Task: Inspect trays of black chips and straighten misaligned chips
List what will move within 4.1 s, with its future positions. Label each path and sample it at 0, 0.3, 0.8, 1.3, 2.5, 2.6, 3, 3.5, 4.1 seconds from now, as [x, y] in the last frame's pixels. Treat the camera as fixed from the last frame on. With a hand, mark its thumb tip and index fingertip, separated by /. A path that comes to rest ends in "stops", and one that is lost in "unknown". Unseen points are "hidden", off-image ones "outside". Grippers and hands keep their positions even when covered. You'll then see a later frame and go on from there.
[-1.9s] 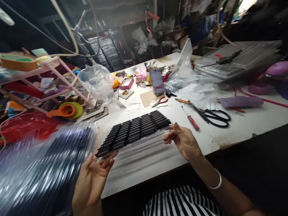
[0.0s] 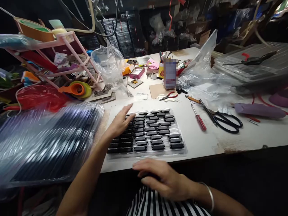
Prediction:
red-handled screwdriver: [198, 118] [198, 118] [198, 118] [198, 118] [184, 125] [162, 133] [109, 150] [84, 166] [203, 130]
small black chip: hidden hidden hidden hidden [100, 147] [99, 157] [102, 163] [97, 171] [131, 118]
left hand: [134, 116]/[132, 106] [105, 131]/[103, 124] [114, 134]/[111, 126] [117, 130]/[117, 122] [102, 147]/[101, 142] [102, 155]/[103, 148] [107, 162]/[105, 152] [105, 165]/[108, 161] [128, 116]/[126, 117]
right hand: [147, 179]/[135, 167] [187, 130]/[180, 122] [171, 119]/[173, 107] [172, 110]/[171, 103] [180, 131]/[175, 122] [157, 141]/[155, 136] [102, 162]/[104, 162] [87, 175]/[85, 175] [193, 129]/[192, 127]

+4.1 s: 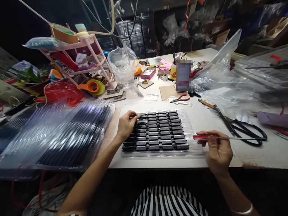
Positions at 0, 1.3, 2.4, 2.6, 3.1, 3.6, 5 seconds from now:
red-handled screwdriver: [220, 138] [175, 144] [107, 149] [185, 133] [208, 140] [209, 140] [159, 144]
small black chip: hidden [115, 151] [107, 158] [112, 137] [153, 113] hidden hidden
left hand: [139, 116]/[137, 116] [115, 151]/[117, 142] [116, 154]/[116, 151] [117, 139]/[114, 134] [155, 109]/[152, 111] [130, 112]/[128, 113] [117, 147]/[115, 137]
right hand: [208, 136]/[206, 133] [165, 150]/[160, 146] [107, 155]/[104, 156] [166, 137]/[163, 133] [200, 139]/[197, 136] [201, 140]/[198, 136] [147, 151]/[143, 147]

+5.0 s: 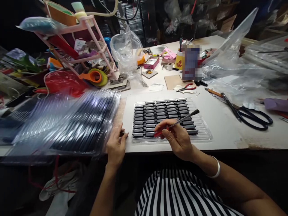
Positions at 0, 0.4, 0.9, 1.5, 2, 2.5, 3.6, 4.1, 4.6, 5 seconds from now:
red-handled screwdriver: [174, 125] [130, 127] [114, 134] [232, 118] [230, 118] [229, 118] [199, 130] [207, 147] [256, 132] [220, 124]
small black chip: [122, 133] [126, 136] [130, 118] [135, 101] [140, 103] stops
small black chip: hidden hidden hidden hidden hidden hidden [175, 140] [176, 141] [177, 141] [178, 129]
left hand: [127, 133]/[124, 123] [128, 137]/[126, 129] [126, 140]/[126, 142] [135, 98]/[133, 99] [143, 98]/[140, 99] [178, 132]/[179, 130] [177, 144]/[188, 136] [182, 146]/[188, 138] [183, 143]/[184, 136] [179, 131]/[182, 131]
right hand: [163, 131]/[159, 128] [123, 136]/[123, 134] [117, 140]/[113, 140] [223, 116]/[220, 115] [220, 117]/[216, 115] [220, 118]/[217, 116] [192, 133]/[187, 132] [206, 153]/[200, 144] [235, 132]/[232, 125] [210, 125]/[207, 121]

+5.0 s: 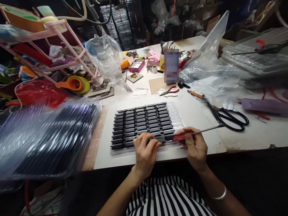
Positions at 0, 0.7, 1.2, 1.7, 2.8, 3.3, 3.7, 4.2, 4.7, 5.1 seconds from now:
red-handled screwdriver: [195, 133] [196, 133] [197, 133] [182, 159] [144, 213] [145, 202] [146, 193] [147, 182] [180, 152] [164, 151]
small black chip: hidden hidden hidden hidden hidden hidden [147, 107] [139, 152] [154, 152] [147, 153]
left hand: [157, 142]/[159, 142] [154, 140]/[157, 138] [154, 140]/[157, 137] [156, 139]/[159, 137] [158, 113]/[160, 113] unknown
right hand: [186, 134]/[183, 131] [188, 135]/[184, 131] [189, 135]/[185, 130] [176, 164]/[172, 165] outside unknown

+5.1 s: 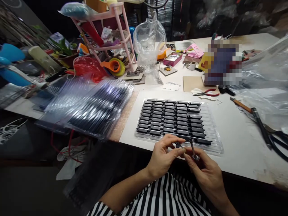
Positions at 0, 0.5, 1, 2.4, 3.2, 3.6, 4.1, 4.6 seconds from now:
red-handled screwdriver: [194, 150] [225, 149] [249, 180] hidden hidden hidden hidden [224, 149]
small black chip: [178, 145] [181, 149] [184, 149] [189, 145] hidden hidden hidden hidden
small black chip: hidden hidden hidden hidden hidden hidden [185, 130] [177, 151]
left hand: [185, 150]/[185, 142] [181, 151]/[191, 143] [184, 151]/[195, 149] [183, 163]/[189, 156] [173, 180]/[175, 179] [169, 165]/[171, 167] [175, 140]/[176, 134] [177, 151]/[185, 143]
right hand: [185, 156]/[184, 151] [219, 151]/[211, 148] [222, 174]/[212, 166] [198, 144]/[196, 146] [201, 112]/[198, 112] [191, 124]/[190, 125] [195, 137]/[191, 136] [209, 152]/[203, 139]

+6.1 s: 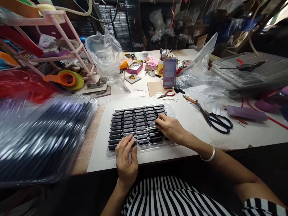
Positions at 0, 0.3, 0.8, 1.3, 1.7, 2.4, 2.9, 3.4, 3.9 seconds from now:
red-handled screwdriver: hidden hidden hidden hidden [157, 115] [170, 108] [158, 106] [161, 91] [187, 102]
left hand: [135, 147]/[136, 139] [135, 147]/[136, 139] [137, 145]/[138, 136] [150, 144]/[144, 130] stops
right hand: [157, 125]/[157, 126] [158, 122]/[156, 122] [158, 121]/[155, 121] [150, 120]/[149, 120] [152, 120]/[150, 120] [158, 116]/[155, 115] [152, 110]/[152, 110] [149, 98]/[147, 100] [183, 102]/[182, 96]

